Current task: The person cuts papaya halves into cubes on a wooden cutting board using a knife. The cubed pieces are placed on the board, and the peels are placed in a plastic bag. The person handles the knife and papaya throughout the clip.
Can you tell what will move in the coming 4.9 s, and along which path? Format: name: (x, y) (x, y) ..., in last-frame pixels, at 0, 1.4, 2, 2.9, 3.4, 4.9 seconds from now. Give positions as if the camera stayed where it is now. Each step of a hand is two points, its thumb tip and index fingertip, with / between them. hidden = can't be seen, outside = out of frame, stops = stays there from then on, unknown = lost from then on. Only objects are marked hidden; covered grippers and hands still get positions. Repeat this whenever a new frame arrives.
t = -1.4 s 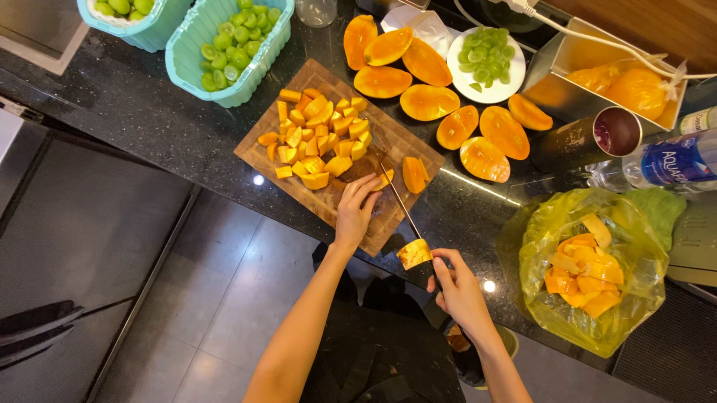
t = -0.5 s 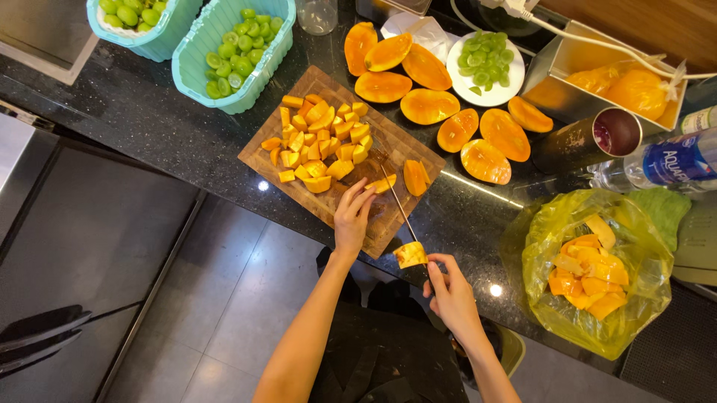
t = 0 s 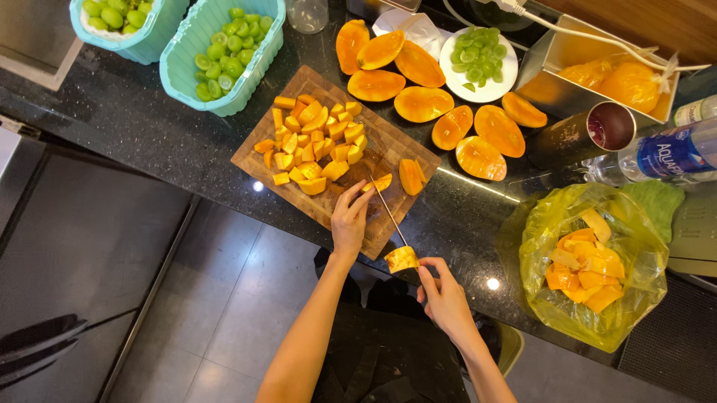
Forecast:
serrated knife with black handle: (400, 234) (580, 280) (602, 297) (579, 308) (577, 305) (544, 257)
peeled papaya strip: (379, 184) (389, 200) stops
papaya wedge: (411, 176) (581, 257) (620, 301) (635, 339) (620, 330) (531, 282)
left hand: (366, 200)/(371, 187) (553, 220)/(567, 232) (605, 249)/(616, 269) (561, 244)/(648, 315) (551, 254)/(625, 307) (539, 293)/(540, 268)
right hand: (420, 271)/(417, 267) (605, 333)/(634, 301) (637, 355)/(672, 327) (655, 386)/(664, 335) (635, 373)/(651, 335) (586, 317)/(599, 302)

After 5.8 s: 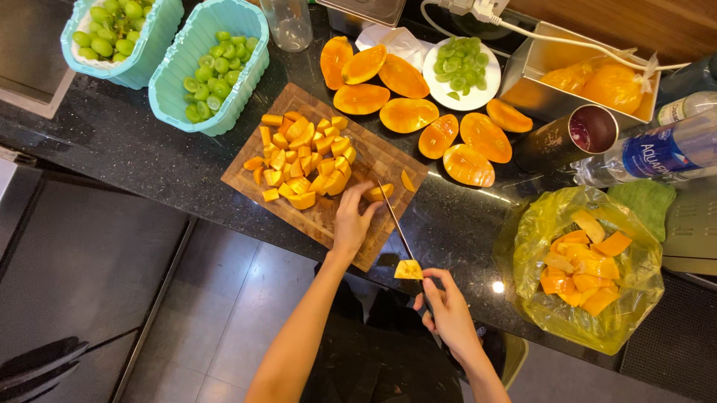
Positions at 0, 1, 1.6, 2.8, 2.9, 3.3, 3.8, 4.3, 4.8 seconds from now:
serrated knife with black handle: (406, 246) (402, 245) (606, 290) (555, 262) (522, 255) (439, 248) (417, 254) stops
papaya half: (468, 166) (468, 166) (468, 166) (442, 186) (393, 204) (369, 215) (377, 211) stops
left hand: (379, 204)/(370, 184) (371, 202)/(377, 188) (381, 174)/(383, 159) (460, 191)/(426, 167) (404, 191)/(363, 191) (375, 232)/(346, 199) (375, 229)/(368, 191) (375, 230)/(363, 188) (384, 224)/(363, 191)
right hand: (427, 282)/(421, 277) (418, 276)/(416, 272) (614, 297)/(578, 306) (551, 290)/(547, 275) (518, 280)/(516, 264) (438, 267)/(443, 250) (427, 273)/(437, 291) stops

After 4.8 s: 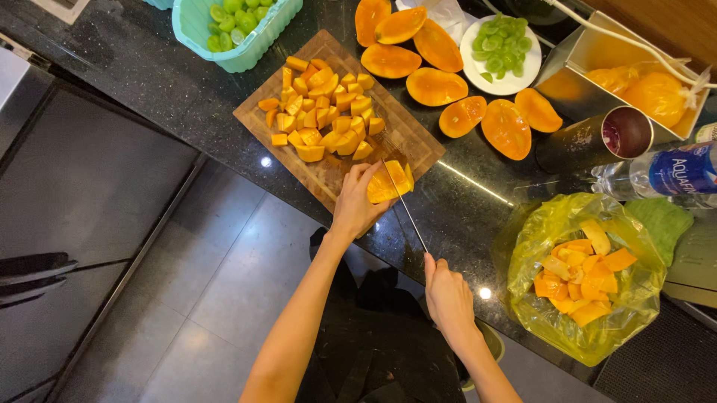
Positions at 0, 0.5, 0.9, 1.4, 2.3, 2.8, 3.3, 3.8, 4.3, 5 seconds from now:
serrated knife with black handle: (419, 237) (414, 228) (416, 240) (411, 243) (394, 242) (381, 223) (413, 248) (370, 243) (368, 233) (682, 299)
papaya half: (388, 181) (387, 183) (388, 185) (386, 200) (360, 192) (359, 191) hidden hidden hidden hidden
papaya slice: hidden hidden hidden hidden hidden hidden (340, 188) (342, 184) (345, 184) (357, 202)
left hand: (393, 201)/(378, 163) (390, 201)/(378, 163) (390, 205)/(376, 168) (387, 221)/(380, 187) (363, 212)/(348, 181) (361, 211)/(348, 180) (350, 204)/(333, 174) (335, 198)/(328, 182) (334, 197)/(329, 184) (593, 301)/(625, 267)
right hand: (428, 258)/(436, 276) (424, 251)/(435, 269) (424, 262)/(435, 280) (417, 261)/(429, 279) (407, 262)/(421, 280) (391, 241)/(406, 258) (426, 278)/(432, 292) (382, 267)/(395, 283) (380, 256)/(395, 271) (636, 325)/(611, 312)

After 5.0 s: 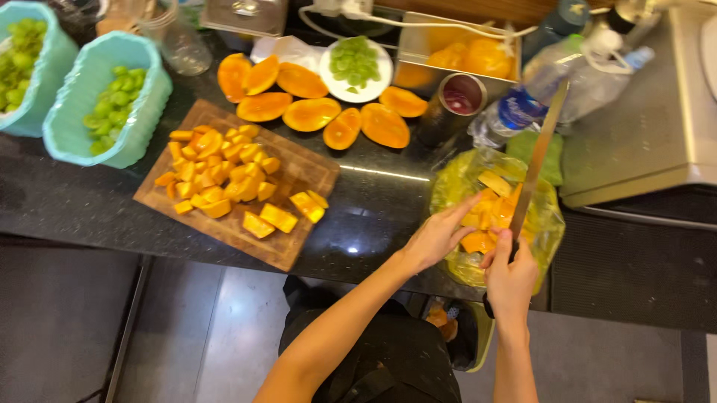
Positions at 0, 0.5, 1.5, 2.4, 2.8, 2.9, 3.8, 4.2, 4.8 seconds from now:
serrated knife with black handle: (524, 199) (456, 200) (136, 299) (49, 307) (68, 296) (98, 287) (205, 208) (218, 194) (298, 244)
papaya slice: (258, 225) (258, 225) (178, 260) (76, 301) (86, 313) (95, 312) (216, 242) (245, 221) (245, 216)
strip of papaya peel: hidden hidden hidden hidden hidden hidden (245, 239) (262, 217) (309, 262)
left hand: (474, 229)/(482, 193) (285, 230)/(243, 209) (157, 229)/(186, 223) (70, 257)/(100, 268) (68, 254)/(106, 278) (65, 253)/(114, 277) (175, 204)/(233, 218) (237, 218)/(259, 196) (259, 222)/(242, 204)
right hand: (503, 232)/(491, 232) (452, 233)/(442, 223) (211, 311)/(173, 281) (136, 340)/(105, 300) (154, 337)/(132, 297) (178, 329)/(160, 286) (276, 247)/(266, 217) (284, 229)/(271, 202) (320, 270)/(317, 266)

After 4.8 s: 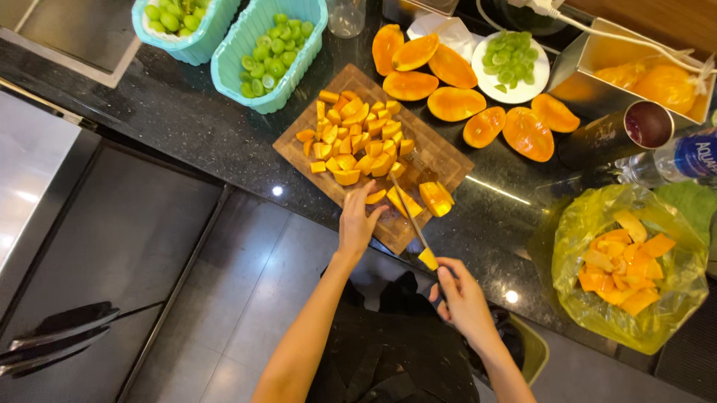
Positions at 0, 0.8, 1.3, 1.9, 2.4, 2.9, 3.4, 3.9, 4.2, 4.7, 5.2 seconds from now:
serrated knife with black handle: (420, 237) (407, 251) (640, 274) (489, 216) (457, 251) (464, 256) (459, 248) (451, 243) (440, 233) (427, 213) (414, 180)
papaya slice: (403, 201) (403, 201) (403, 201) (443, 198) (472, 216) (478, 225) (499, 246) (500, 260) (490, 259) (472, 253) (445, 228)
strip of papaya peel: (428, 259) (413, 268) hidden hidden hidden hidden hidden hidden hidden hidden hidden
strip of papaya peel: hidden hidden hidden hidden hidden hidden hidden (576, 317) (559, 314) (540, 293) (485, 234)
left hand: (382, 205)/(372, 184) (379, 209)/(375, 196) (389, 185)/(382, 164) (431, 185)/(436, 178) (441, 184)/(461, 193) (448, 193)/(468, 206) (465, 195)/(486, 215) (433, 203)/(502, 242) (430, 204)/(493, 241) (427, 196)/(484, 234) (414, 195)/(472, 181)
right hand: (442, 271)/(433, 264) (424, 279)/(418, 272) (651, 276)/(622, 281) (511, 253)/(516, 218) (509, 273)/(509, 246) (518, 280)/(519, 251) (532, 283)/(532, 249) (528, 283)/(525, 244) (515, 274)/(511, 238) (496, 257)/(487, 223) (478, 234)/(477, 202)

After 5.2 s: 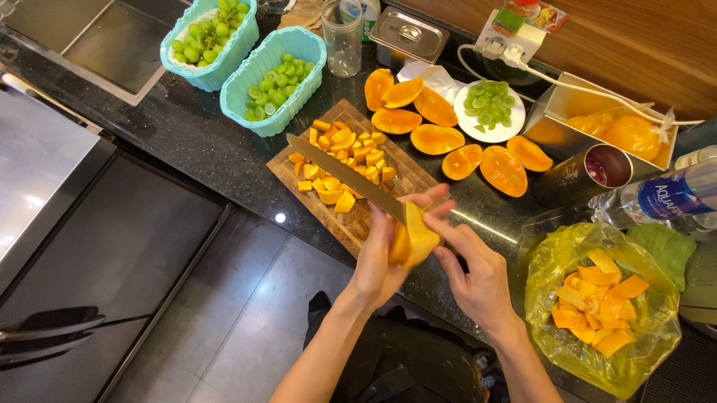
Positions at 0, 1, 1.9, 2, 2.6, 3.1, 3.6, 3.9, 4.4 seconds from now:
serrated knife with black handle: (379, 197) (418, 255) (416, 262) (410, 262) (409, 271) (519, 285) (601, 295) (485, 253) (431, 245)
papaya slice: (401, 240) (381, 211) (384, 214) (384, 214) (386, 217) hidden hidden hidden hidden
papaya end piece: (414, 221) (414, 221) (414, 221) (414, 221) (414, 221) (414, 221) (417, 226) (425, 213) (438, 225)
strip of papaya peel: (420, 235) (423, 271) (421, 277) (414, 275) (415, 285) (521, 270) (576, 294) (617, 312) (617, 312)
left hand: (376, 208)/(428, 201) (379, 224)/(379, 211) (371, 228)/(372, 220) (371, 228)/(372, 218) (371, 228)/(372, 219) (406, 231)/(410, 210) (424, 245)/(408, 211) (437, 225)/(432, 210) (417, 203)/(435, 211)
right hand: (433, 249)/(431, 219) (441, 283)/(438, 283) (440, 295)/(438, 295) (432, 290)/(431, 292) (431, 301)/(429, 301) (533, 295)/(518, 292) (598, 315)/(578, 317) (493, 271)/(491, 245) (469, 284)/(472, 253)

